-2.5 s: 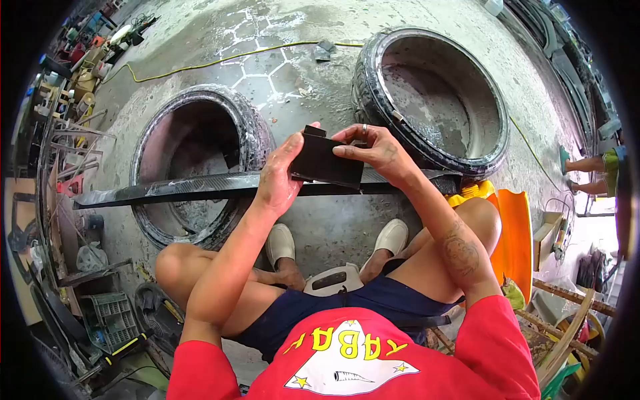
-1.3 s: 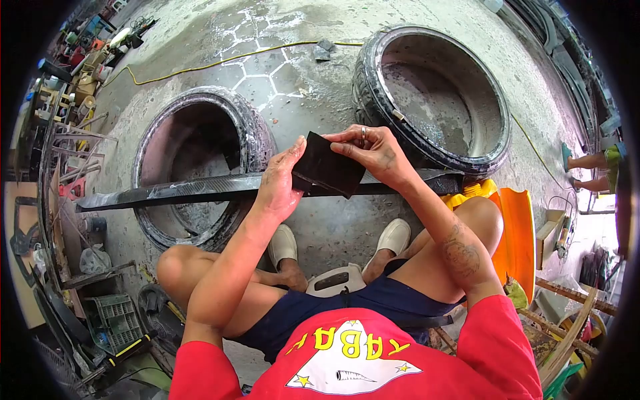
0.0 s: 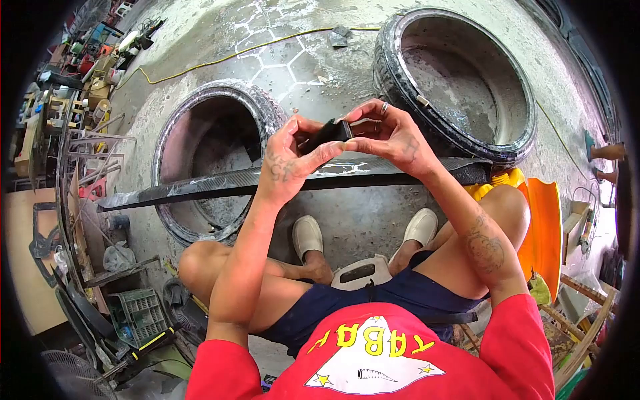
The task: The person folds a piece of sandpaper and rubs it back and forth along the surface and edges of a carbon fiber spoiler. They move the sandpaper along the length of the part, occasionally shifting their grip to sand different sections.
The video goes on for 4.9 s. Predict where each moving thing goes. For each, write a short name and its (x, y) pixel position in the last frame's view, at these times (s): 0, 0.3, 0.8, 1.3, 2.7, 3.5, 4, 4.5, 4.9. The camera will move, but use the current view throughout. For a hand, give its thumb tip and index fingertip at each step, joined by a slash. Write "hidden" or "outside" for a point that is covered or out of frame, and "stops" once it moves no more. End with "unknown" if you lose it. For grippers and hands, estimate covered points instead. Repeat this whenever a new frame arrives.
black sandpaper: (326, 136) (310, 128) (283, 174) (297, 174) (356, 180) (297, 174) (320, 183) (323, 183) (313, 185)
long carbon fiber spoiler: (318, 174) (318, 174) (316, 167) (324, 166) (377, 174) (330, 172) (328, 172) (331, 172) (333, 171)
left hand: (339, 150)/(326, 134) (329, 136)/(311, 113) (296, 176)/(276, 158) (307, 171)/(290, 161) (371, 184)/(367, 173) (310, 175)/(291, 161) (327, 179)/(316, 170) (330, 181)/(323, 168) (320, 184)/(314, 171)
right hand: (350, 145)/(351, 120) (344, 152)/(342, 113) (364, 172)/(372, 151) (369, 168)/(371, 150) (366, 173)/(352, 159) (367, 179)/(367, 162) stops

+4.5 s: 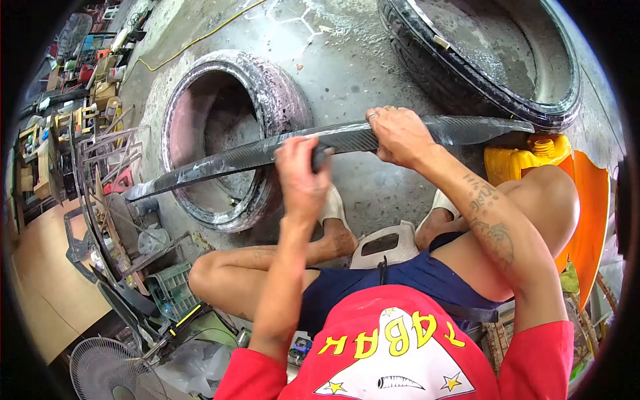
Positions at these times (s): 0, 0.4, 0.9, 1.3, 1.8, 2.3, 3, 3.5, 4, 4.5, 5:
black sandpaper: (319, 157) (308, 161) (334, 158) (307, 155) (319, 158) (327, 162) (320, 156) (301, 148) (298, 151) (315, 154) (323, 161)
left hand: (328, 153)/(316, 140) (318, 157)/(307, 144) (340, 156)/(330, 142) (316, 150)/(305, 139) (319, 152)/(308, 143) (333, 156)/(321, 150) (330, 152)/(317, 143) (311, 149)/(299, 138) (309, 149)/(296, 138) (319, 151)/(308, 141) (323, 160)/(314, 147)
right hand: (382, 137)/(378, 122) (378, 139)/(375, 120) (351, 154)/(376, 120) stops

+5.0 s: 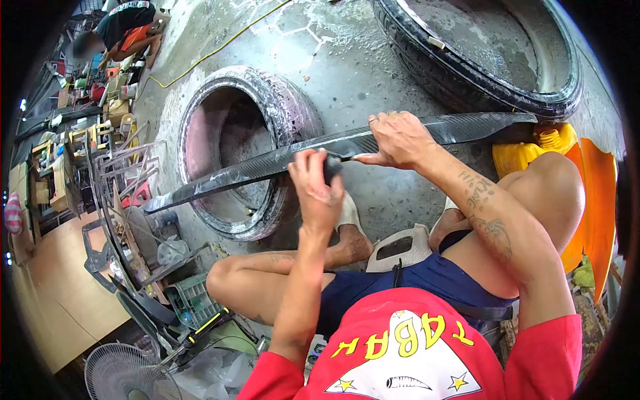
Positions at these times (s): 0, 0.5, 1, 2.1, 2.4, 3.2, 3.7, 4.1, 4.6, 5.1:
black sandpaper: (331, 168) (339, 168) (340, 171) (326, 139) (347, 139) (277, 169) (281, 158) (328, 148) (276, 136) (324, 149)
long carbon fiber spoiler: (338, 145) (339, 145) (340, 144) (335, 146) (339, 146) (329, 153) (323, 152) (325, 150) stops
left hand: (331, 167)/(321, 155) (342, 162)/(332, 154) (343, 168)/(333, 158) (335, 138)/(323, 134) (349, 138)/(340, 131) (286, 162)/(266, 158) (294, 148)/(277, 144) (338, 141)/(320, 134) (284, 127)/(271, 127) (328, 141)/(315, 136)
right hand: (357, 161)/(376, 124) (358, 161)/(375, 121) (357, 160)/(375, 122) (358, 160)/(376, 121) (358, 160)/(375, 121) (362, 169)/(368, 124) (372, 162)/(381, 133) stops

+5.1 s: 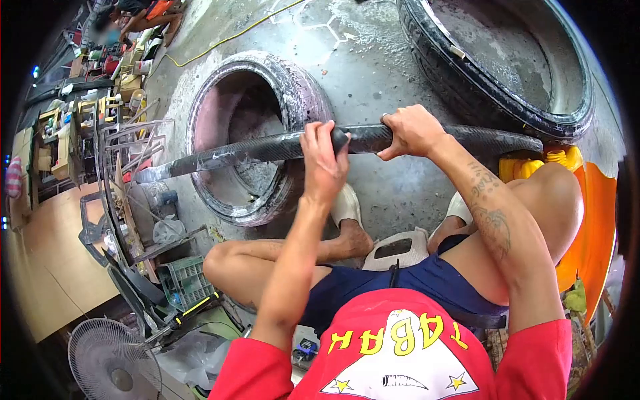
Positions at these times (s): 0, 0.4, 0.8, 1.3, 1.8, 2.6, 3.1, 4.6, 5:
black sandpaper: (338, 140) (297, 123) (334, 135) (299, 131) (317, 139) (333, 142) (330, 142) (348, 140) (321, 133)
left hand: (343, 132)/(331, 126) (316, 120)/(303, 114) (339, 133)/(329, 125) (310, 131)/(298, 122) (321, 139)/(312, 125) (337, 137)/(326, 131) (336, 137)/(322, 131) (354, 138)/(340, 128) (328, 127)/(315, 124)

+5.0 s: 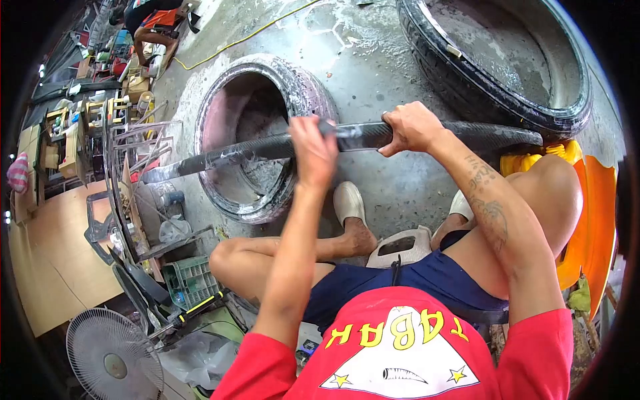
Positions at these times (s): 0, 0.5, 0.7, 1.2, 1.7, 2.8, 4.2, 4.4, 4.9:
black sandpaper: (325, 129) (303, 141) (340, 144) (303, 131) (320, 136) (302, 116) (347, 138) (298, 121) (297, 130)
left hand: (332, 124)/(319, 121) (314, 134)/(298, 128) (347, 139)/(334, 132) (311, 126)/(299, 125) (326, 132)/(313, 126) (306, 118)/(296, 110) (350, 135)/(339, 125) (303, 117)/(291, 116) (305, 126)/(290, 122)

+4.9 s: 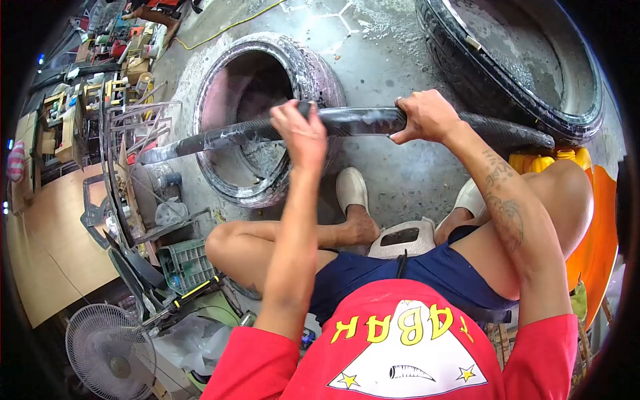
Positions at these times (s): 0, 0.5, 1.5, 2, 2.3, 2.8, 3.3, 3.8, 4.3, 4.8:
black sandpaper: (304, 111) (345, 127) (297, 133) (300, 115) (299, 114) (302, 110) (317, 103) (327, 109) (346, 119) (356, 113)
long carbon fiber spoiler: (349, 121) (346, 122) (339, 123) (333, 116) (336, 115) (341, 105) (352, 105) stops
left hand: (313, 107)/(297, 102) (352, 126)/(339, 112) (305, 125)/(286, 117) (307, 113)/(290, 102) (307, 113)/(289, 101) (309, 112)/(294, 97) (322, 106)/(312, 91) (328, 110)/(325, 94) (345, 122)/(341, 104) (356, 112)/(350, 97)
right hand: (394, 137)/(410, 115) (394, 138)/(409, 116) (393, 139)/(413, 113) (356, 150)/(356, 102) (344, 160)/(333, 123) (361, 121)/(383, 90) (363, 122)/(385, 95) stops

